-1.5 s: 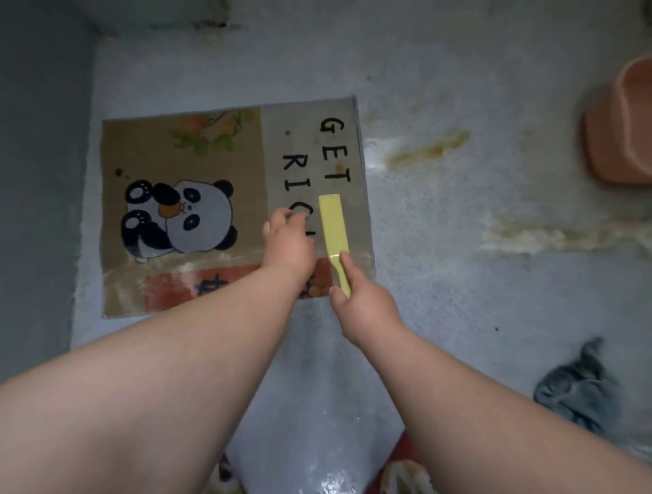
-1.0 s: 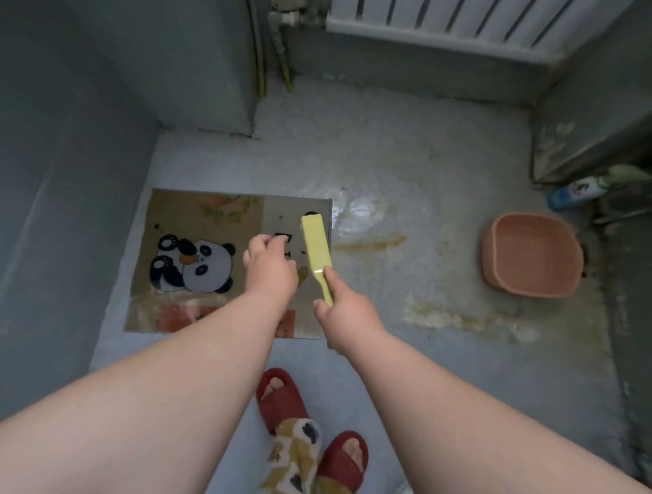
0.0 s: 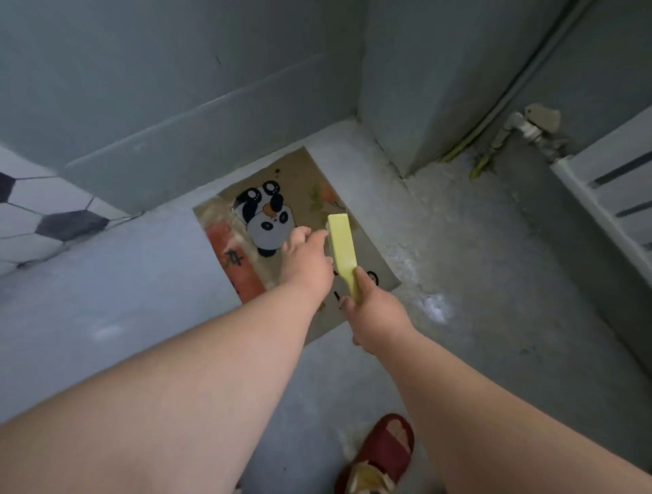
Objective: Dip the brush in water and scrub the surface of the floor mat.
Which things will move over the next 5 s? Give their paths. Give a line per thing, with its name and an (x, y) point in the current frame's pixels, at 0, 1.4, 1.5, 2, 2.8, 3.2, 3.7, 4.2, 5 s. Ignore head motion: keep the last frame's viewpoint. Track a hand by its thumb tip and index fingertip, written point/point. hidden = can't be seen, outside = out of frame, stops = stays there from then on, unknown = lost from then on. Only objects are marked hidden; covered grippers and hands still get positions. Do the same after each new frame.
yellow scrub brush: (344, 255) (335, 315) (332, 317) (306, 329) (287, 336) (296, 331) (313, 326) (340, 313) (354, 306)
left hand: (323, 252)/(320, 227) (279, 348)/(272, 326) (280, 350)/(273, 326) (282, 347)/(280, 326) (261, 347)/(266, 334) (278, 343)/(280, 328) (304, 336)/(298, 309) (312, 331)/(306, 306) (314, 328)/(309, 306)
right hand: (345, 294)/(357, 264) (349, 339)/(339, 321) (345, 343)/(336, 322) (315, 353)/(308, 336) (298, 359)/(293, 342) (306, 352)/(300, 337) (322, 348)/(317, 332) (354, 332)/(347, 314) (361, 325)/(357, 314)

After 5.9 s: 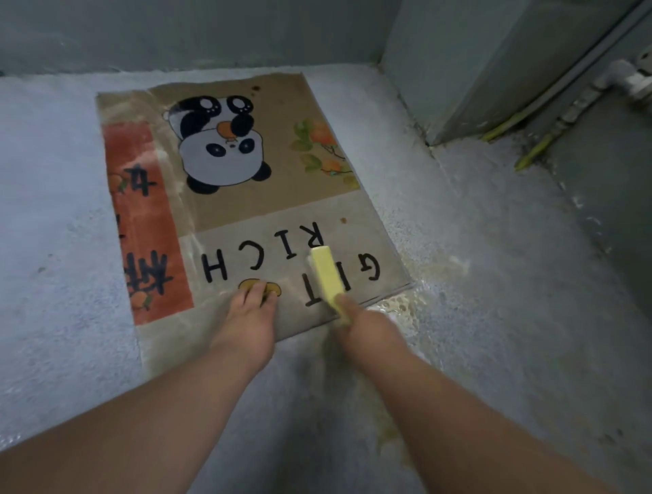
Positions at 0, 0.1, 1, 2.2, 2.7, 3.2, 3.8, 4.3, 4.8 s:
yellow scrub brush: (331, 283) (388, 265) (405, 276) (321, 296) (396, 278) (382, 282) (342, 296) (366, 286) (369, 277)
left hand: (259, 326)/(270, 277) (258, 323)/(271, 275) (261, 317)/(272, 275) (211, 321)/(221, 305) (212, 328)/(223, 302) (231, 324)/(239, 302) (262, 322)/(273, 290) (259, 325)/(271, 288) (256, 317)/(262, 289)
right hand: (343, 317)/(339, 293) (389, 299)/(387, 278) (406, 315)/(403, 288) (333, 333)/(331, 316) (396, 315)/(395, 289) (373, 332)/(372, 300) (353, 337)/(348, 308) (380, 323)/(374, 298) (378, 317)/(374, 288)

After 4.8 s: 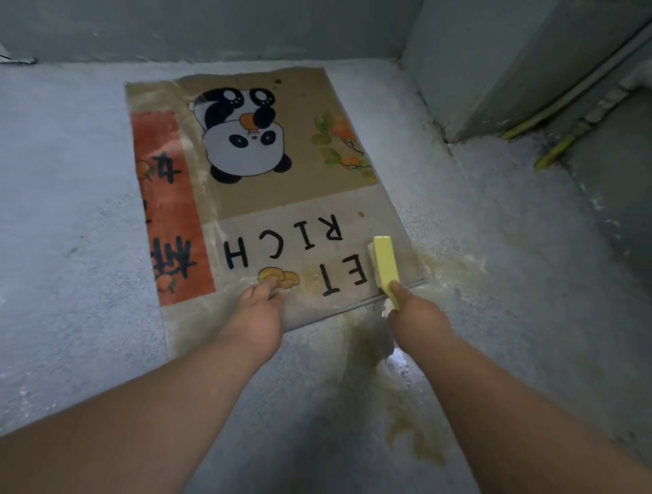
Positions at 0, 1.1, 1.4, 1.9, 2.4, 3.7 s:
yellow scrub brush: (387, 271) (184, 334) (215, 315) (233, 304) (296, 284) (265, 311)
left hand: (276, 304)/(282, 278) (145, 327)/(153, 305) (155, 313)/(165, 312) (220, 311)/(228, 301) (224, 325)/(229, 304) (217, 316)/(224, 283)
right hand: (395, 310)/(391, 282) (196, 349)/(216, 382) (220, 347)/(232, 358) (241, 323)/(251, 339) (308, 318)/(309, 293) (268, 358)/(268, 331)

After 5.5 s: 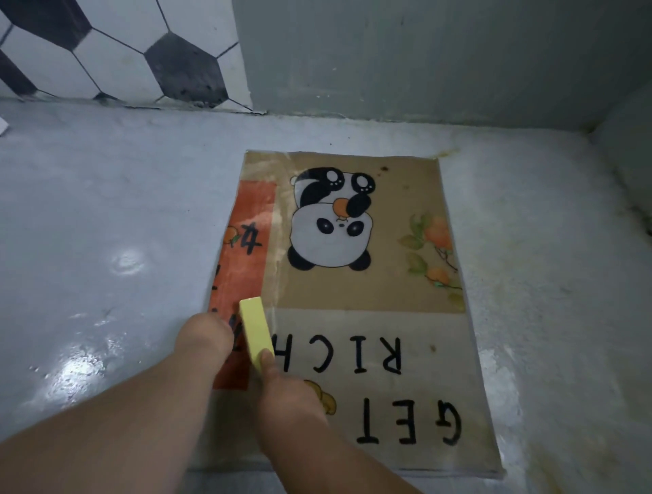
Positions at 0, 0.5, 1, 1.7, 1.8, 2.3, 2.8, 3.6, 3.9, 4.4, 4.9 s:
yellow scrub brush: (258, 336) (343, 301) (471, 333) hidden hidden outside outside (427, 325) (457, 378) (440, 317) (453, 362)
left hand: (224, 322)/(215, 319) (321, 308)/(319, 285) (436, 333)/(429, 305) outside outside outside/(518, 44) outside (426, 410)/(398, 400) (439, 446)/(399, 431) (435, 450)/(392, 431) (441, 452)/(398, 429)
right hand: (285, 395)/(271, 342) (350, 348)/(348, 308) (478, 409)/(466, 344) unknown

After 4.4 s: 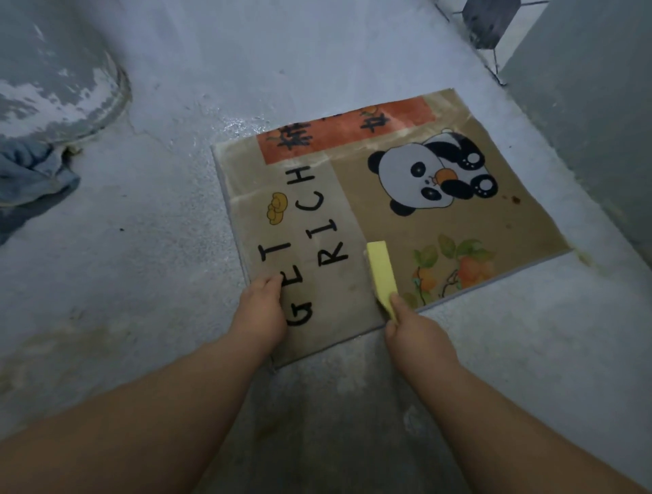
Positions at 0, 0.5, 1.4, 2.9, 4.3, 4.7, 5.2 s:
yellow scrub brush: (384, 280) (348, 296) (311, 327) (356, 305) (429, 278) (464, 274) (405, 285)
left hand: (273, 302)/(276, 269) (274, 305)/(279, 272) (273, 304)/(278, 273) (265, 300)/(263, 276) (345, 308)/(341, 272) (366, 305)/(365, 268) (358, 300)/(354, 269)
right hand: (393, 318)/(394, 289) (351, 335)/(352, 311) (322, 369)/(317, 334) (369, 348)/(367, 314) (433, 316)/(433, 287) (470, 311)/(467, 282) (412, 329)/(407, 297)

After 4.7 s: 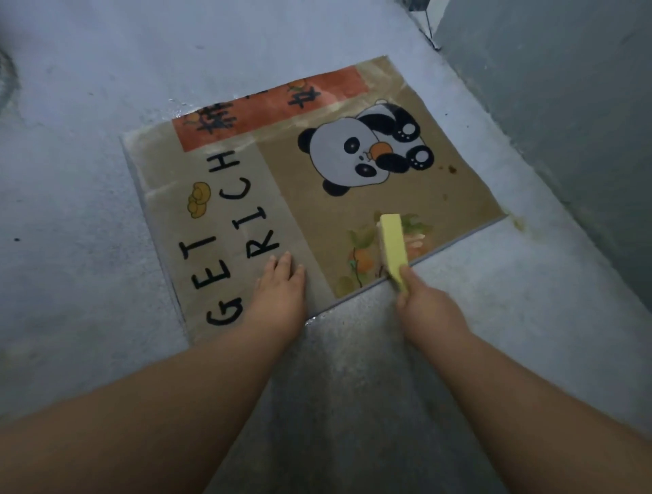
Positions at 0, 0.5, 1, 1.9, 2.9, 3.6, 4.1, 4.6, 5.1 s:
yellow scrub brush: (395, 253) (335, 271) (284, 289) (197, 271) (76, 319) (318, 298) (351, 287) (341, 287) (338, 284)
left hand: (299, 295)/(297, 256) (288, 291)/(285, 258) (236, 296)/(231, 275) (176, 286)/(188, 279) (40, 337)/(57, 325) (250, 323)/(253, 292) (284, 315)/(282, 282) (296, 307)/(294, 279) (299, 305)/(295, 270)
right hand: (402, 289)/(401, 260) (343, 316)/(339, 282) (297, 335)/(292, 295) (211, 310)/(212, 276) (97, 361)/(98, 322) (323, 343)/(328, 304) (352, 332)/(353, 297) (347, 331)/(345, 295) (350, 325)/(346, 292)

